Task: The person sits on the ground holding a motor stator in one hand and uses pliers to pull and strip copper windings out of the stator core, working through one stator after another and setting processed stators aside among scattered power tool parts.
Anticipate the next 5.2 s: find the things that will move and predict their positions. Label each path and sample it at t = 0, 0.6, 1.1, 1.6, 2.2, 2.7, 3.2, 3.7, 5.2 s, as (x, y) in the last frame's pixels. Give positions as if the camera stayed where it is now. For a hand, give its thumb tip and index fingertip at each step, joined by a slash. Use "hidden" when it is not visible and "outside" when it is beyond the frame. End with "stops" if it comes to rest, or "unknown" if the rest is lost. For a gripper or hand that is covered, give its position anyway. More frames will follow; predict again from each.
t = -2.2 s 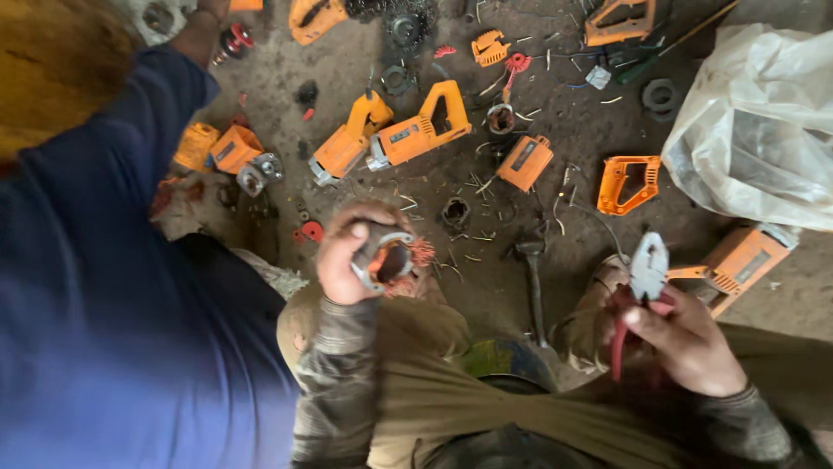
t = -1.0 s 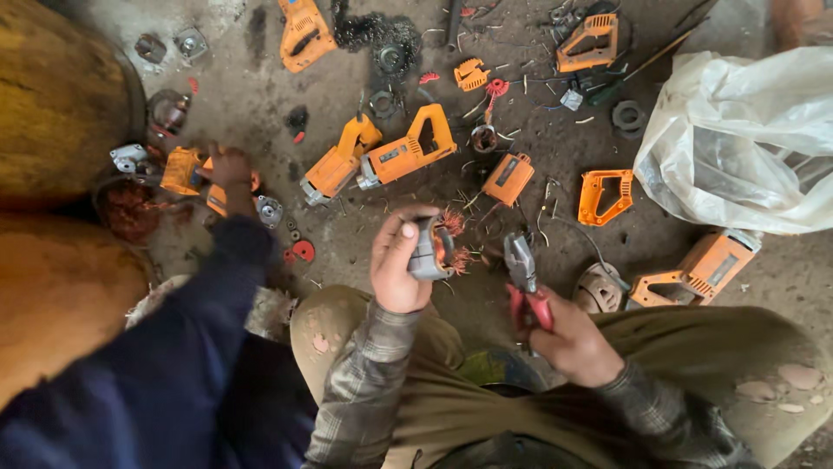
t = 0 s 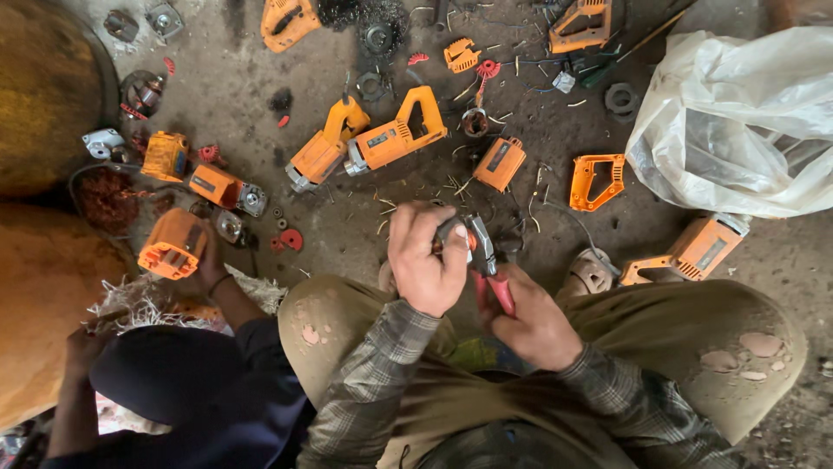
gray stator with copper windings: (454, 240) (457, 236) (459, 251) (495, 419) hidden hidden (454, 265) (485, 279) (499, 306)
red-handled pliers: (488, 266) (487, 266) (521, 270) (562, 337) (558, 324) (570, 296) (530, 317) (509, 310) (535, 336)
left hand: (457, 230)/(449, 211) (463, 229)/(454, 214) (456, 234)/(455, 229) (523, 419)/(544, 403) (507, 370)/(535, 333) unknown
right hand: (501, 321)/(485, 296) (505, 325)/(481, 288) (528, 334)/(507, 289) (568, 379)/(553, 353) (601, 426)/(522, 363) (537, 363)/(533, 313) (540, 386)/(536, 300) (514, 382)/(510, 292) (520, 386)/(512, 349)

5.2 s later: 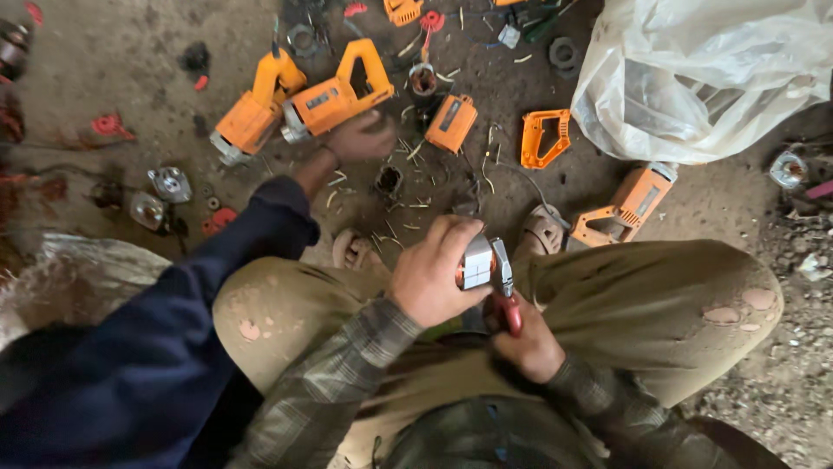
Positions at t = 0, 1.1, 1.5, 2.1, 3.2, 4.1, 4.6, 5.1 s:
gray stator with copper windings: (475, 262) (480, 310) (476, 301) (471, 288) (473, 256) (479, 251) (481, 264) (480, 281)
red-handled pliers: (508, 289) (540, 332) (561, 321) (541, 317) (519, 299) (517, 300) (528, 300) (529, 317)
left hand: (485, 292)/(477, 218) (468, 358)/(509, 292) (476, 352)/(506, 283) (475, 339)/(498, 262) (484, 295)/(490, 220) (488, 285)/(491, 211) (484, 300)/(497, 227) (483, 321)/(505, 253)
right hand: (497, 339)/(486, 305) (572, 380)/(538, 349) (590, 370)/(560, 332) (574, 354)/(551, 312) (544, 340)/(520, 292) (515, 354)/(501, 324) (545, 339)/(522, 283) (550, 349)/(519, 293)

